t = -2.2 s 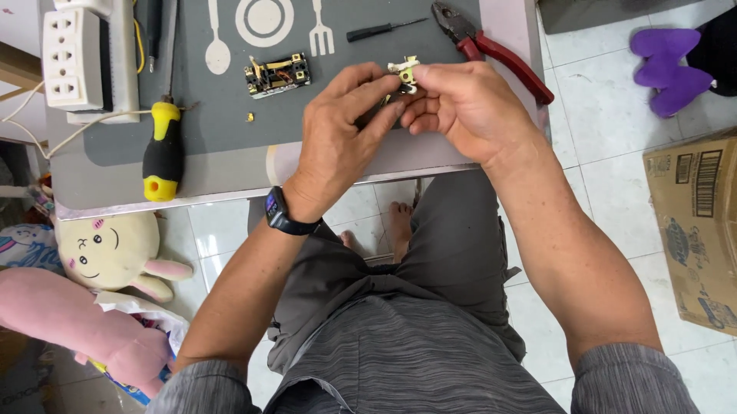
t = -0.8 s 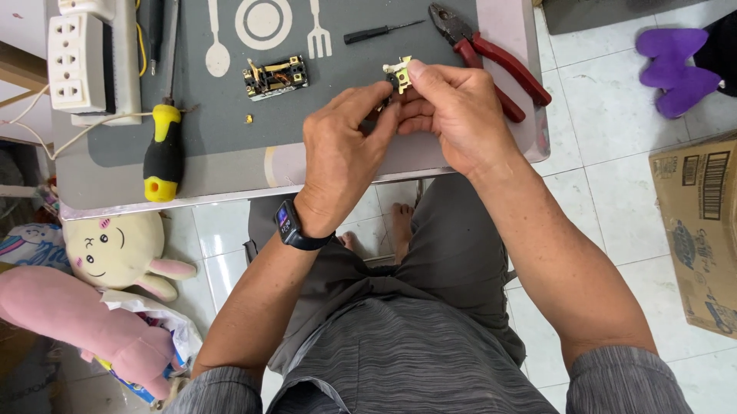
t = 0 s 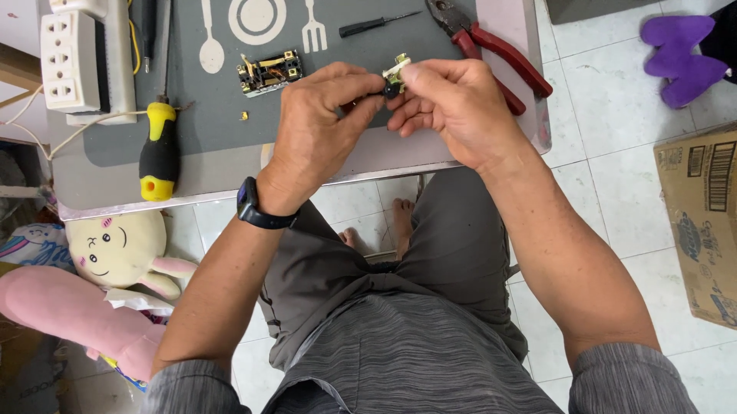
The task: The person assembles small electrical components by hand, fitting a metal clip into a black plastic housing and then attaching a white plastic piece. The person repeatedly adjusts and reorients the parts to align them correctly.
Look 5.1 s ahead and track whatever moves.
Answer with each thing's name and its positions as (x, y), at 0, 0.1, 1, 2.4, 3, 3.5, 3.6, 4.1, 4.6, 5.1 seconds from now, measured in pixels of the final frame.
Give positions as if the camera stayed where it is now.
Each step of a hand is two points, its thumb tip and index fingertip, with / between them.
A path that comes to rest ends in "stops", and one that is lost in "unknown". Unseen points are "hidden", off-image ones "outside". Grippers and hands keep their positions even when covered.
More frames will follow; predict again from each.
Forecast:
black, white and brass switch mechanism: (394, 78) (396, 77) (395, 59) (304, 76) (294, 82) (290, 85) (291, 85) (285, 85) (276, 88) (283, 84)
U-shaped wire clip: hidden hidden hidden (355, 108) (355, 108) (355, 108) (355, 108) (348, 114) (331, 119) (312, 126)
left hand: (378, 94)/(386, 85) (376, 92)/(384, 83) (390, 64)/(381, 90) (296, 90)/(309, 95) (289, 97)/(300, 102) (284, 102)/(295, 107) (284, 101)/(297, 105) (279, 103)/(292, 105) (270, 104)/(284, 110) (276, 99)/(290, 105)
right hand: (402, 73)/(390, 88) (396, 91)/(386, 89) (399, 65)/(390, 75) (374, 103)/(367, 81) (358, 103)/(359, 101) (366, 89)/(359, 86) (372, 90)/(369, 75) (369, 100)/(391, 111) (340, 95)/(362, 114) (387, 107)/(393, 105)

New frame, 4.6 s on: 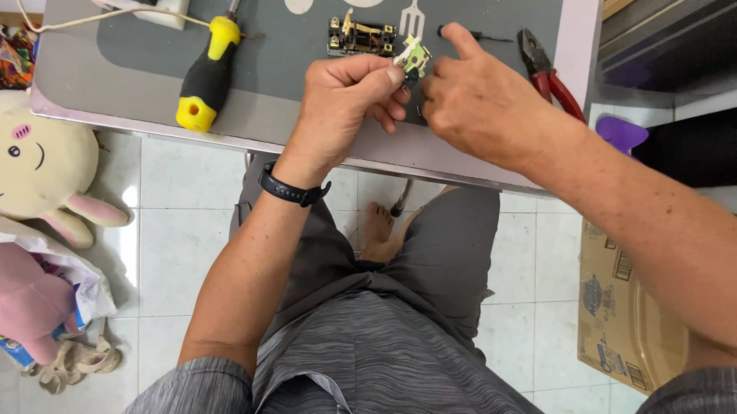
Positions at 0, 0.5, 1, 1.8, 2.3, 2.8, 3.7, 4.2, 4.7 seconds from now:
black, white and brass switch mechanism: (412, 61) (415, 60) (419, 64) (419, 63) (415, 61) (404, 53) (395, 71) (418, 70) (433, 69)
small brass contact strip: (453, 110) (451, 111) (477, 73) (436, 81) (426, 76) (419, 77) (418, 76) (440, 84) (457, 78)
left hand: (399, 74)/(406, 85) (401, 72)/(408, 83) (407, 77)/(412, 90) (405, 77)/(410, 89) (401, 74)/(409, 85) (392, 63)/(397, 86) (380, 74)/(399, 95) (398, 77)/(414, 104) (417, 78)/(437, 100)
right hand: (439, 90)/(451, 115) (465, 117)/(474, 117) (466, 84)/(468, 83) (440, 89)/(438, 71) (431, 84)/(427, 68) (430, 85)/(425, 74) (432, 74)/(427, 67) (460, 82)/(456, 75) (475, 76)/(466, 69)

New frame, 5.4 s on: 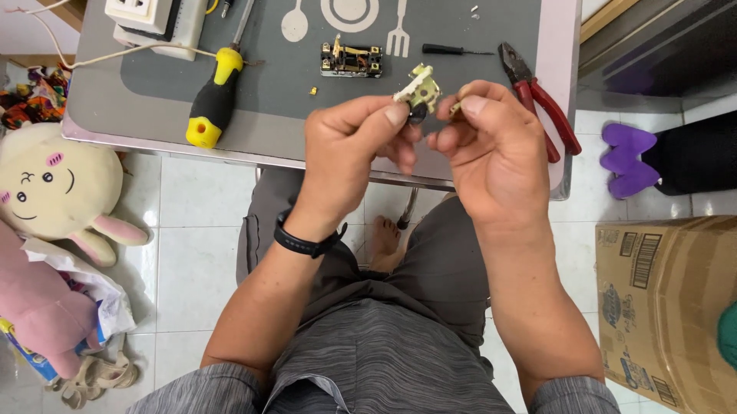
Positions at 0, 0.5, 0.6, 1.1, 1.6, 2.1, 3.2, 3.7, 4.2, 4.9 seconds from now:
black, white and brass switch mechanism: (419, 92) (412, 122) (417, 124) (444, 117) (442, 124) (425, 117) (415, 91) stops
small brass contact strip: (455, 108) hidden hidden hidden hidden (458, 151) (460, 99) (450, 85) (412, 101) (416, 97)
left hand: (402, 109)/(414, 127) (399, 124)/(390, 148) (399, 121)/(394, 148) (411, 136)/(428, 115) (414, 136)/(429, 120) (406, 124)/(415, 112) (402, 97)/(406, 88) (397, 95)/(404, 86) (393, 98)/(401, 90) (394, 96)/(400, 93)
right hand: (469, 105)/(463, 98) (409, 133)/(403, 139) (415, 133)/(415, 145) (444, 126)/(451, 151) (443, 134)/(435, 133) (465, 137)/(446, 113) (469, 112)/(469, 89) (450, 93)/(456, 85) (416, 95)/(414, 96) (430, 90)/(424, 77)

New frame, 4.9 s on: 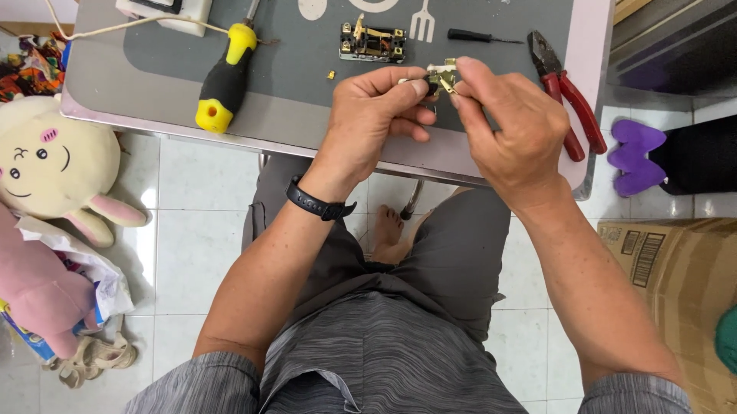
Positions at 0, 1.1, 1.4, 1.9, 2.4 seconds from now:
black, white and brass switch mechanism: (440, 78) (443, 72) (447, 88) (460, 89) (465, 86)
small brass contact strip: (448, 87) (485, 88) (488, 94) (486, 97) (473, 91)
left hand: (422, 84)/(428, 82) (431, 77)/(434, 75) (438, 83)/(433, 90) (452, 82)/(445, 81) (447, 83)/(463, 63)
right hand: (463, 80)/(460, 66) (502, 91)/(502, 71) (501, 97)/(505, 76) (499, 99)/(504, 77) (486, 92)/(492, 63)

